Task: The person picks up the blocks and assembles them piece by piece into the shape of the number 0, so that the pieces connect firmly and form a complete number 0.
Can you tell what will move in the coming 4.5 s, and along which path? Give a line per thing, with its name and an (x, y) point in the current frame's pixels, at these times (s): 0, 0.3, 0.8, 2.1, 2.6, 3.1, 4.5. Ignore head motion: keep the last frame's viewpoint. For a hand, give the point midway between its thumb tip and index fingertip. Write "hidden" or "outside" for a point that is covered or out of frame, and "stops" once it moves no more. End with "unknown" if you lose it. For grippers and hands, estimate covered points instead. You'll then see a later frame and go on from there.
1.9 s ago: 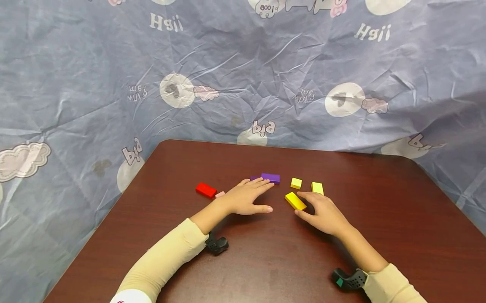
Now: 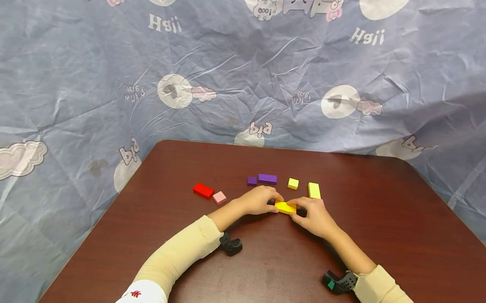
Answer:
bright yellow rectangular block: (286, 208) (277, 213) (264, 224) (260, 240) stops
left hand: (287, 207) (278, 213) (266, 225) (260, 243) stops
right hand: (294, 210) (285, 215) (274, 226) (269, 244) (281, 224) (310, 202) (322, 207)

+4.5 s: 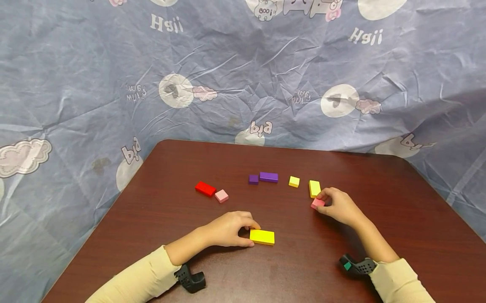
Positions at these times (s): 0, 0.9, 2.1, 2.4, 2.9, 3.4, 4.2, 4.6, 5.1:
pink square block: (317, 204) (308, 206) (284, 225) (282, 227) (281, 228) stops
right hand: (323, 204) (313, 206) (288, 226) (285, 229) (284, 231) unknown

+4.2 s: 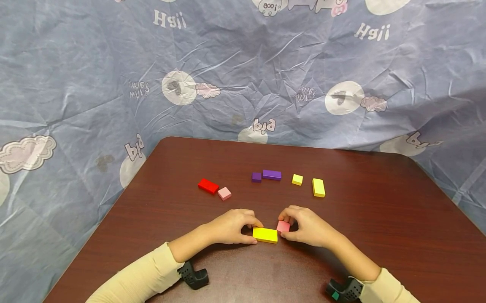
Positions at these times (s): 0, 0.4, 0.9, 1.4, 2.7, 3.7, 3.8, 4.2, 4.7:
pink square block: (225, 193) (225, 193) (225, 193) (225, 193) (226, 194) (244, 214) (245, 215) (248, 220) (248, 222)
left hand: (265, 238) (265, 238) (265, 238) (266, 237) (232, 195) (252, 215) (253, 216) (256, 221) (256, 225)
right hand: (286, 230) (283, 229) (279, 236) stops

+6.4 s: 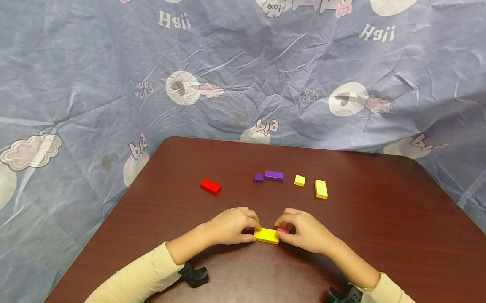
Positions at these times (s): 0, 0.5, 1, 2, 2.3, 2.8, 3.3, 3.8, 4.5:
pale yellow rectangular block: (321, 189) (321, 189) (320, 189) (316, 190) (309, 193) (298, 199) (288, 203) (284, 208) (285, 210)
right hand: (281, 232) (304, 208) (323, 188) (321, 190) (313, 194) (302, 201) (293, 205) (288, 211) (289, 210)

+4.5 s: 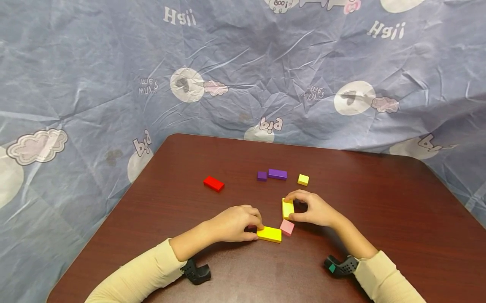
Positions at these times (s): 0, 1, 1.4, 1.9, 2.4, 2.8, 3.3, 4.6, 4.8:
red rectangular block: (213, 184) (213, 184) (213, 184) (213, 184) (213, 184) (215, 184) (228, 189) (251, 203) (252, 204)
left hand: (265, 235) (265, 234) (265, 234) (265, 224) (224, 179) (222, 185) (234, 188) (258, 204) (259, 205)
right hand: (292, 209) (294, 214) (292, 219) stops

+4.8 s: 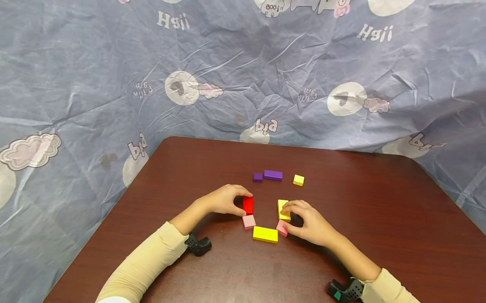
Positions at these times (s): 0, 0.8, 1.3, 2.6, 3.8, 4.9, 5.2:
small yellow square block: (298, 180) (298, 180) (298, 180) (298, 180) (298, 179) (291, 184) (285, 186)
left hand: (255, 206) (256, 204) (258, 215) stops
right hand: (289, 220) (289, 220) (289, 221) (289, 220) (300, 179) (296, 183) (290, 186)

